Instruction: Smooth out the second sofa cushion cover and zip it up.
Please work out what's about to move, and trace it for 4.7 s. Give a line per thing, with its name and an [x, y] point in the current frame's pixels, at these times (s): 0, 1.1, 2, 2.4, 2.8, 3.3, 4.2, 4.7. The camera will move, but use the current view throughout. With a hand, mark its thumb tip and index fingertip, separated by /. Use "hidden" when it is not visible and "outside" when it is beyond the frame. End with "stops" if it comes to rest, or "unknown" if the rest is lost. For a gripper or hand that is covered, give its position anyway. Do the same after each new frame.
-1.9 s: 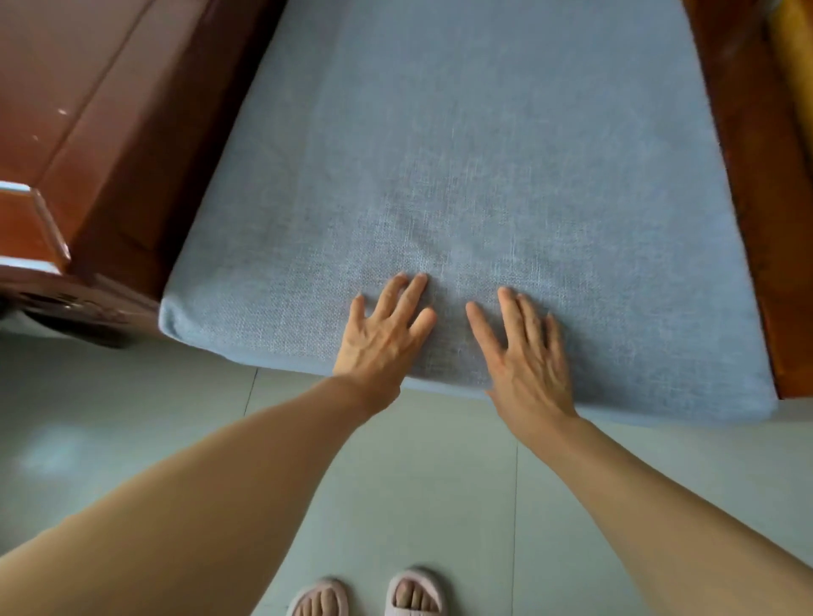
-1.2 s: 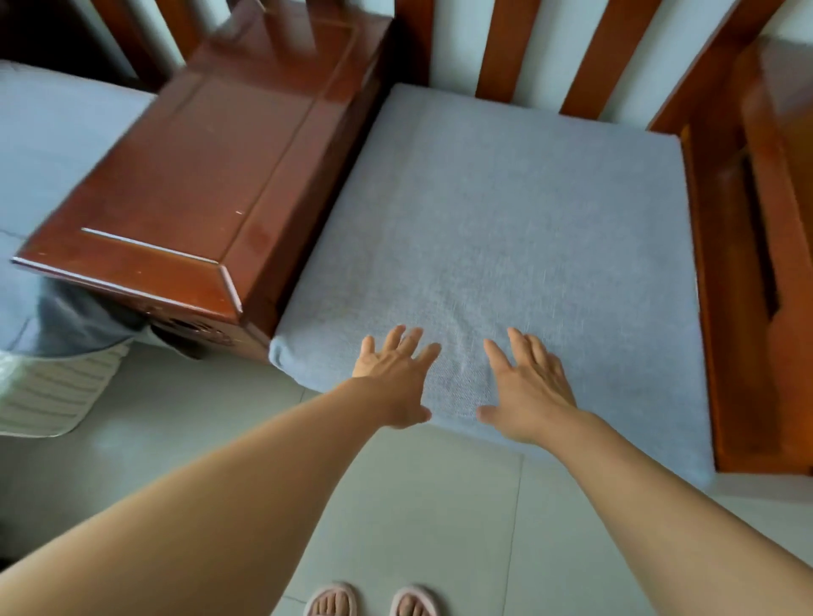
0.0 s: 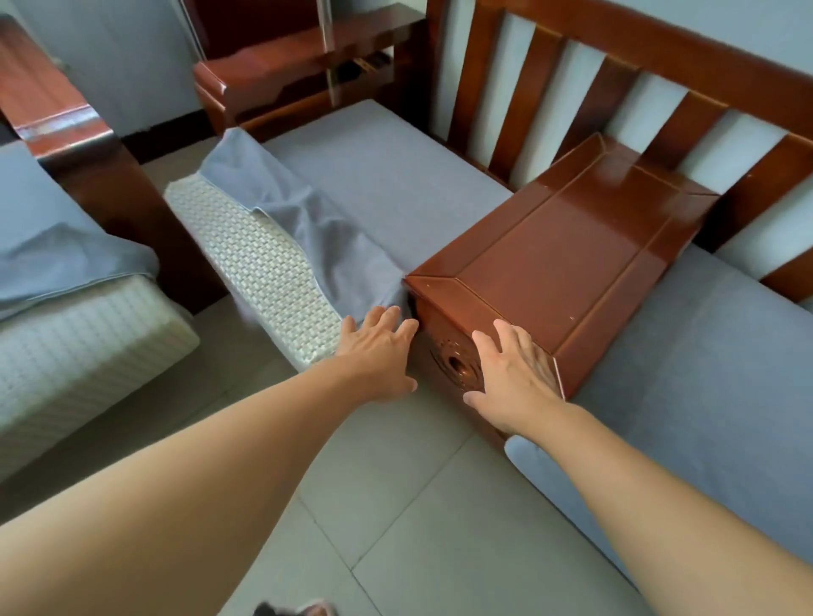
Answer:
sofa cushion with grey zip cover: [337, 222] [337, 222] [321, 229] [302, 245] [304, 262] [311, 278] [326, 296] [321, 279]
left hand: [418, 379]/[415, 316] [337, 293]/[343, 255] [333, 297]/[338, 297] [293, 345]/[297, 343] [292, 358]/[293, 363] [284, 375]/[290, 365] [303, 375]/[305, 371] [294, 363]/[282, 362]
right hand: [459, 386]/[476, 324] [351, 297]/[365, 257] [349, 314]/[346, 320] [326, 348]/[318, 356] [320, 376]/[309, 380] [318, 397]/[315, 394] [339, 393]/[339, 387] [336, 388]/[337, 388]

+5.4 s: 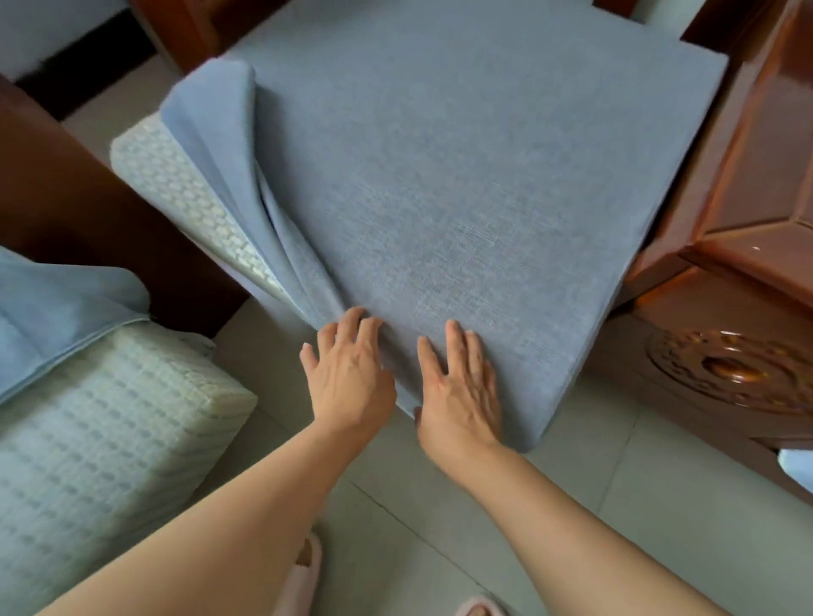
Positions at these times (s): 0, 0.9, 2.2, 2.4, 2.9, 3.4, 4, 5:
sofa cushion with grey zip cover: [426, 203] [358, 185] [361, 186] [359, 114] outside outside outside outside
left hand: [378, 360]/[376, 315] [279, 249]/[277, 268] [240, 222]/[287, 251] [211, 174]/[270, 208] outside outside outside outside
right hand: [419, 391]/[424, 321] [307, 308]/[323, 237] [303, 250]/[308, 188] [292, 177]/[303, 98] outside outside outside unknown

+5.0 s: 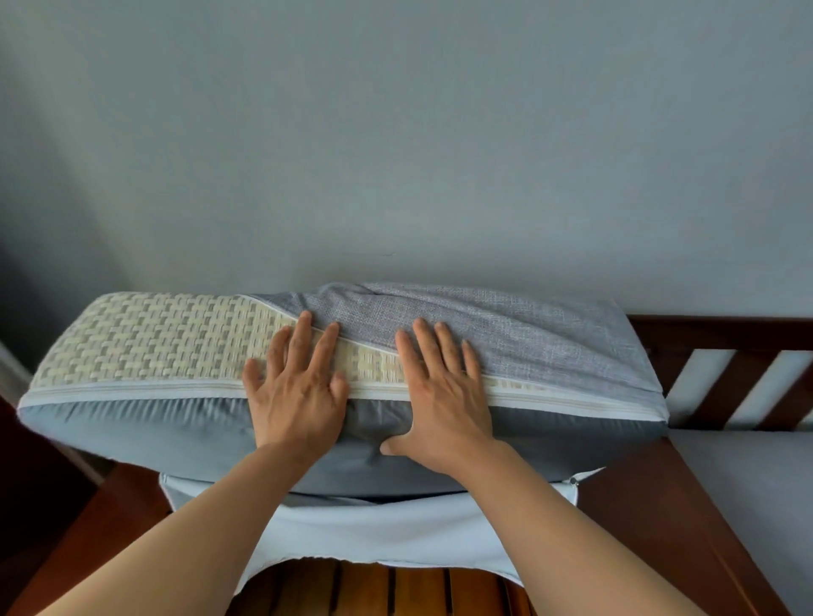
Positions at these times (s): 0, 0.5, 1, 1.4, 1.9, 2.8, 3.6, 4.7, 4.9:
sofa cushion with grey zip cover: [356, 406] [376, 384] [338, 351] [328, 340] [327, 316] [295, 311] [255, 302] [318, 333] [324, 335]
left hand: [339, 370]/[333, 326] [336, 343]/[329, 299] [254, 272]/[264, 269] [266, 254]/[268, 269] [250, 238]/[232, 250] [214, 256]/[187, 256] [153, 254]/[130, 282] [282, 333]/[292, 266] [364, 336]/[377, 271]
right hand: [376, 440]/[401, 318] [365, 418]/[390, 296] [238, 330]/[292, 264] [272, 286]/[301, 259] [279, 272]/[290, 255] [230, 259]/[248, 252] [184, 279]/[200, 269] [380, 295]/[358, 283] [481, 322]/[460, 298]

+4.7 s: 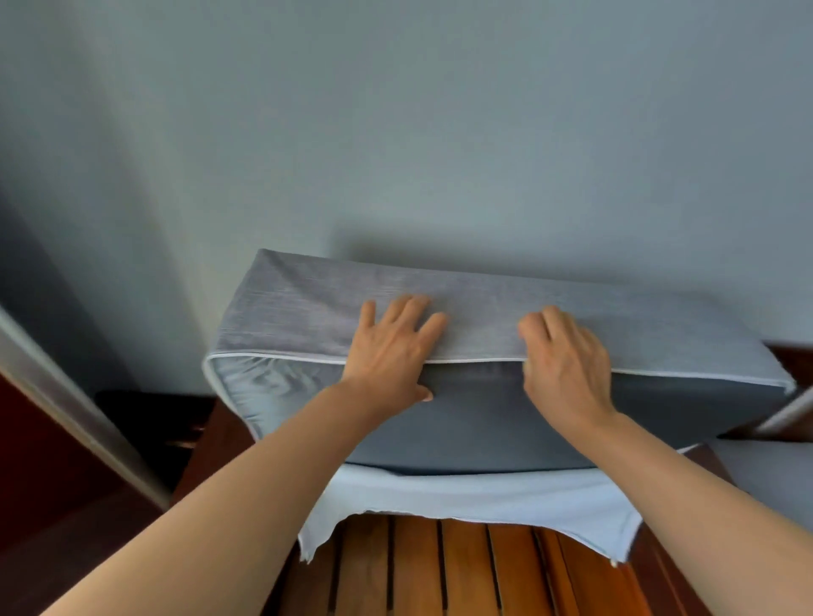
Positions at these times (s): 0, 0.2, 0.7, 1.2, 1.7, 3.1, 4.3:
sofa cushion with grey zip cover: [483, 394] [473, 387] [542, 388] [591, 389] [589, 399] [639, 428] [615, 411]
left hand: [433, 387]/[443, 309] [522, 393]/[538, 320] [627, 401]/[634, 332] [705, 385]/[737, 348] [739, 407]/[751, 377] outside/[774, 434] [785, 384]/[776, 387]
right hand: [555, 355]/[537, 343] [655, 386]/[643, 364] [735, 360]/[720, 358] [804, 387]/[799, 408] [748, 418]/[768, 413] [741, 419]/[737, 430] [681, 454]/[690, 460]

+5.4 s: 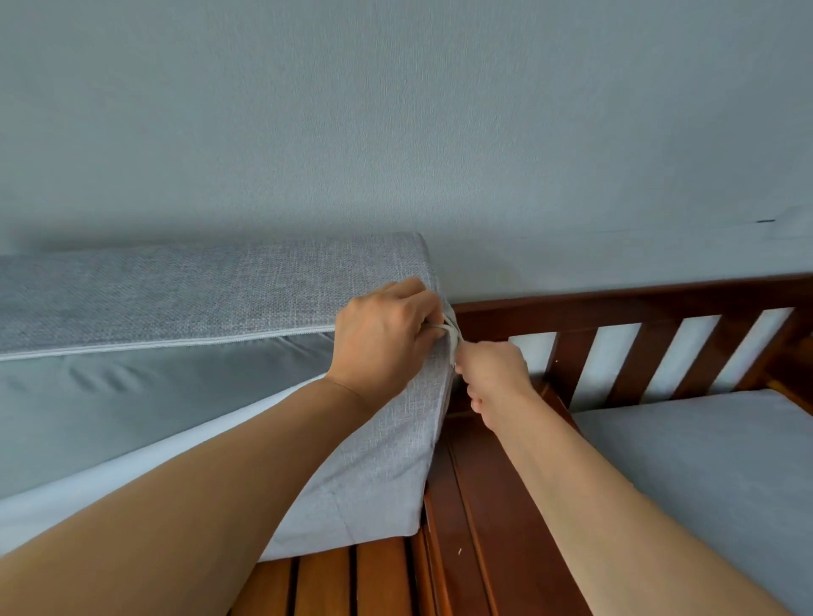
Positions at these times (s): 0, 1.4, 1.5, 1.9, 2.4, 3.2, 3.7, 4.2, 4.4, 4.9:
sofa cushion with grey zip cover: [229, 394] [112, 412] [108, 408] [76, 401] outside outside outside outside outside outside
left hand: [434, 322]/[425, 330] [188, 377]/[180, 366] [170, 369]/[160, 368] outside outside outside outside outside outside outside
right hand: [452, 352]/[459, 360] [309, 341]/[287, 345] [271, 349]/[244, 349] [42, 378]/outside outside outside outside outside outside outside

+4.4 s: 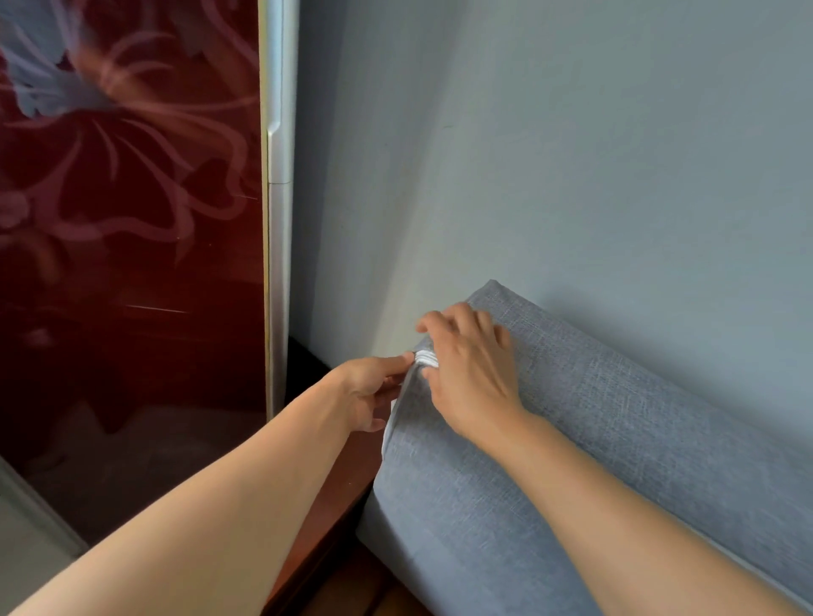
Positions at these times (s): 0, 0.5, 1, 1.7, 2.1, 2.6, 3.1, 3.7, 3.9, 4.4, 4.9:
sofa cushion with grey zip cover: [584, 464] [549, 471] [547, 473] [515, 456] [511, 452] [606, 516] [730, 606] outside outside outside outside
left hand: [418, 359]/[417, 372] [414, 371]/[409, 380] [407, 395]/[407, 401] [390, 438]/[383, 447] [377, 449]/[379, 447] [467, 409]/[437, 332] [642, 564]/[690, 475] outside outside outside outside
right hand: [427, 361]/[425, 333] [423, 366]/[419, 355] [434, 361]/[424, 357] [399, 435]/[403, 403] [398, 440]/[403, 419] [507, 432]/[496, 377] outside/[763, 517] outside outside outside outside

